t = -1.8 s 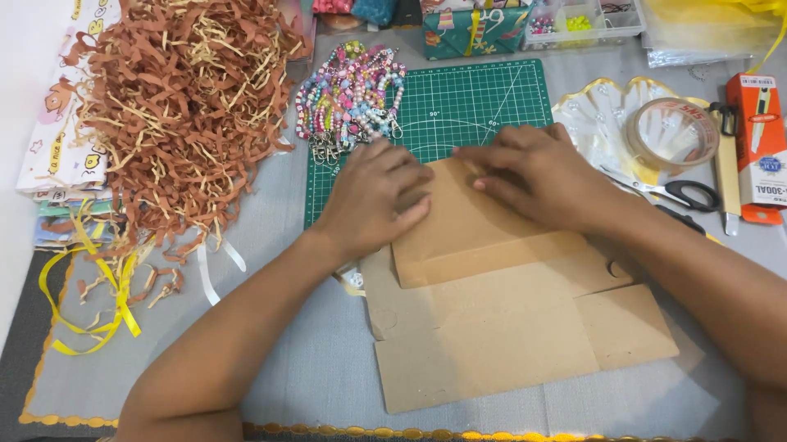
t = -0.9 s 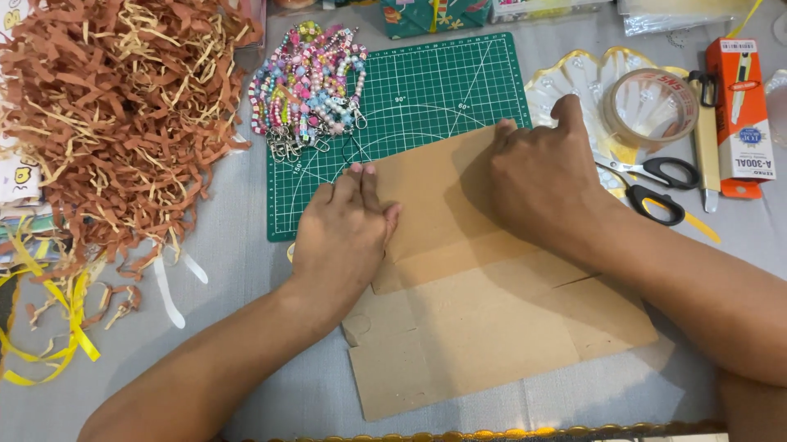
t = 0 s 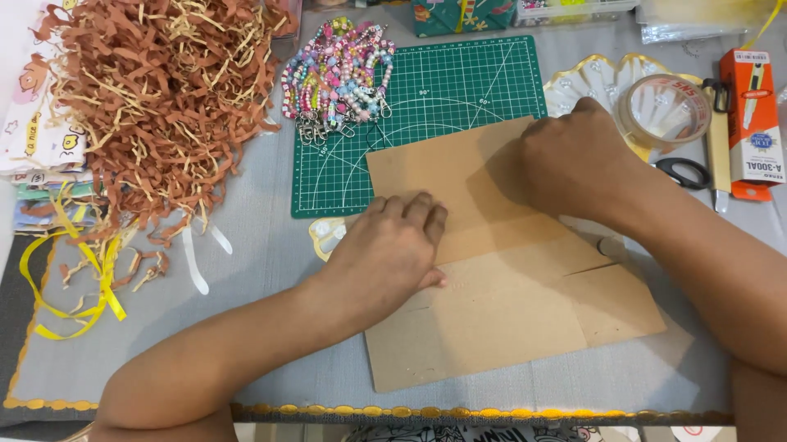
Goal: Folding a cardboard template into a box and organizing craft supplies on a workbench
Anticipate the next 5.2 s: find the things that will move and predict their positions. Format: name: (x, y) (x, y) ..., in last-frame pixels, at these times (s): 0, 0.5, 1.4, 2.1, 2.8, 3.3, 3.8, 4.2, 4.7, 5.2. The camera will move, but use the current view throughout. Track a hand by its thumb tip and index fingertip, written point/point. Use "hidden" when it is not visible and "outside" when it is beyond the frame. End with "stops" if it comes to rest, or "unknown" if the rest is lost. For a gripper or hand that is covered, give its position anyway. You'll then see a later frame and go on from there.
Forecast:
brown cardboard box template: (492, 248) (495, 247) (486, 230) (461, 244) (471, 240) (475, 242) (475, 236) (472, 235) (471, 230) (471, 227)
left hand: (445, 285)/(441, 206) (417, 226)/(465, 201) (374, 112)/(341, 134) (295, 314)/(303, 288) (337, 366)/(342, 331) (344, 336)/(341, 329) (344, 338)/(372, 325) (384, 365)/(411, 327) (475, 414)/(446, 316) (452, 392)/(441, 316)
right hand: (545, 166)/(555, 173) (535, 137)/(571, 153) (463, 189)/(492, 159) (562, 362)/(529, 325) (614, 299)/(582, 291) (539, 247)/(513, 218) (455, 329)/(469, 314) (481, 296)/(441, 313) (464, 310)/(446, 287) (471, 310)/(468, 243)

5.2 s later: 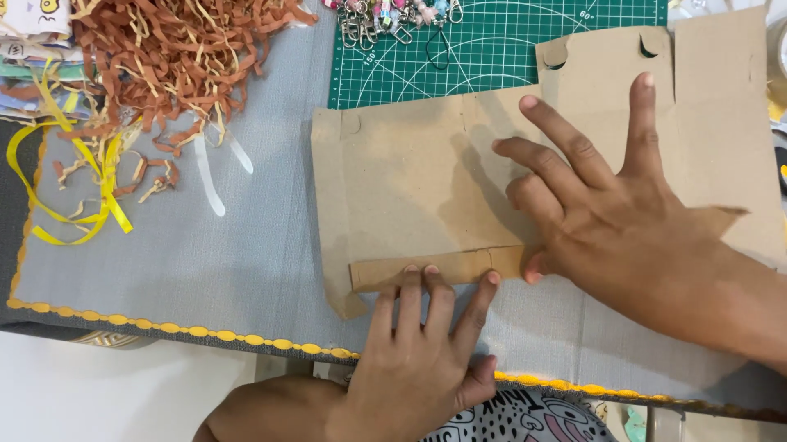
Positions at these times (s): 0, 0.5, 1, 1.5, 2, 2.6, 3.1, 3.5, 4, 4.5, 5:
brown cardboard box template: (544, 174) (538, 180) (512, 181) (503, 178) (522, 182) (554, 182) (548, 166) (539, 164) (539, 169) (502, 169) (509, 166)
left hand: (492, 354)/(493, 273) (412, 327)/(414, 302) (353, 287)/(330, 256) (341, 316)/(375, 280) (377, 352)/(372, 283) (425, 296)/(383, 308) (514, 284)/(541, 289) (555, 308)/(584, 257) (543, 302)/(585, 259) (546, 294)/(525, 281) (586, 362)/(646, 265)
right hand: (519, 268)/(535, 193) (514, 296)/(454, 277) (492, 297)/(458, 278) (484, 313)/(427, 282) (473, 326)/(426, 290) (633, 359)/(616, 339) (640, 266)/(601, 244) (676, 266)/(603, 244) (752, 248)/(689, 253) (696, 363)/(667, 254) (683, 248)/(713, 201)

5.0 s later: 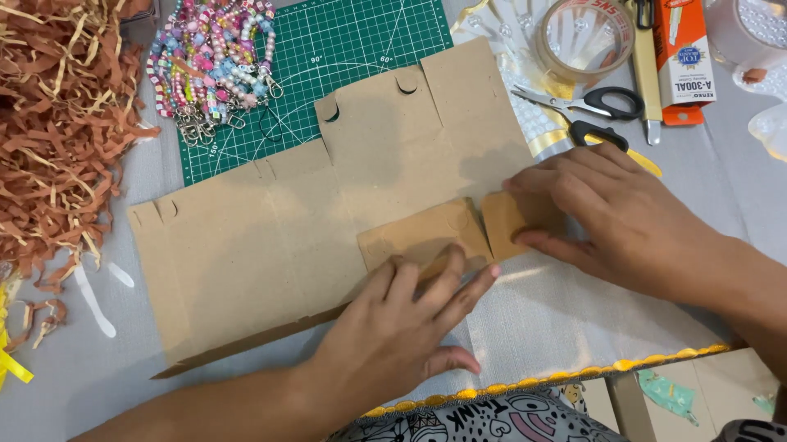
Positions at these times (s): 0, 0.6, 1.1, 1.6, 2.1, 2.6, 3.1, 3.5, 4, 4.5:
brown cardboard box template: (344, 215) (343, 216) (335, 228) (366, 241) (359, 273) (413, 217) (363, 200) (366, 165) (372, 148) (369, 152)
left hand: (482, 366)/(493, 264) (492, 337)/(494, 250) (382, 334)/(369, 283) (167, 407)/(201, 380) (67, 158)/(94, 155) (297, 221)/(275, 204) (329, 224)/(293, 177) (274, 334)/(268, 297) (261, 284)/(226, 246) (288, 262)/(293, 255)
right hand: (521, 237)/(522, 193) (514, 250)/(522, 173) (405, 134)/(384, 85) (320, 176)/(333, 158) (470, 193)/(462, 176) (499, 200)/(516, 194) (475, 317)/(468, 270) (387, 265)/(367, 236) (382, 188)/(391, 193) (386, 182)/(396, 206)

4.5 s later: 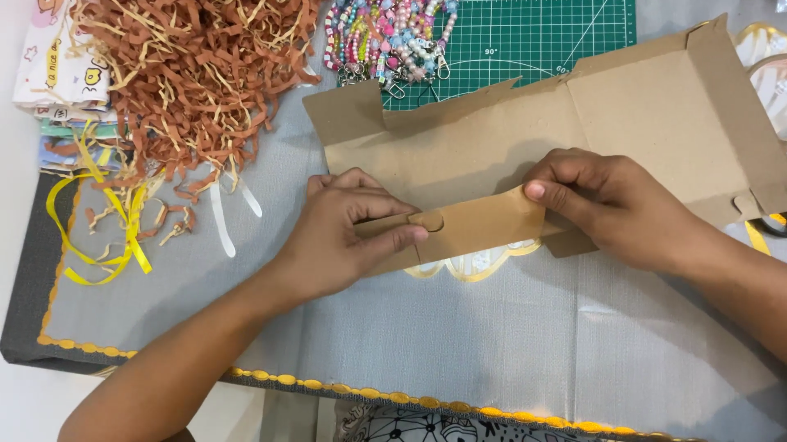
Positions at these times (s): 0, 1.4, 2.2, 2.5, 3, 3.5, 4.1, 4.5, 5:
brown cardboard box template: (541, 153) (535, 149) (542, 142) (539, 150) (540, 150) (533, 143) (494, 157) (493, 163) (479, 154)
left hand: (424, 236)/(425, 230) (416, 253)/(461, 214) (443, 318)/(453, 205) (446, 308)/(455, 203) (549, 238)/(521, 215) (556, 227)/(544, 204) (478, 246)/(502, 202) (559, 243)/(540, 214) (554, 233)/(588, 236)
right hand: (532, 186)/(531, 213) (485, 259)/(467, 200) (521, 255)/(498, 210) (608, 266)/(584, 181) (566, 212)/(585, 189) (583, 227)/(603, 168) (648, 289)/(639, 217) (650, 226)/(645, 231) (594, 242)/(601, 220)

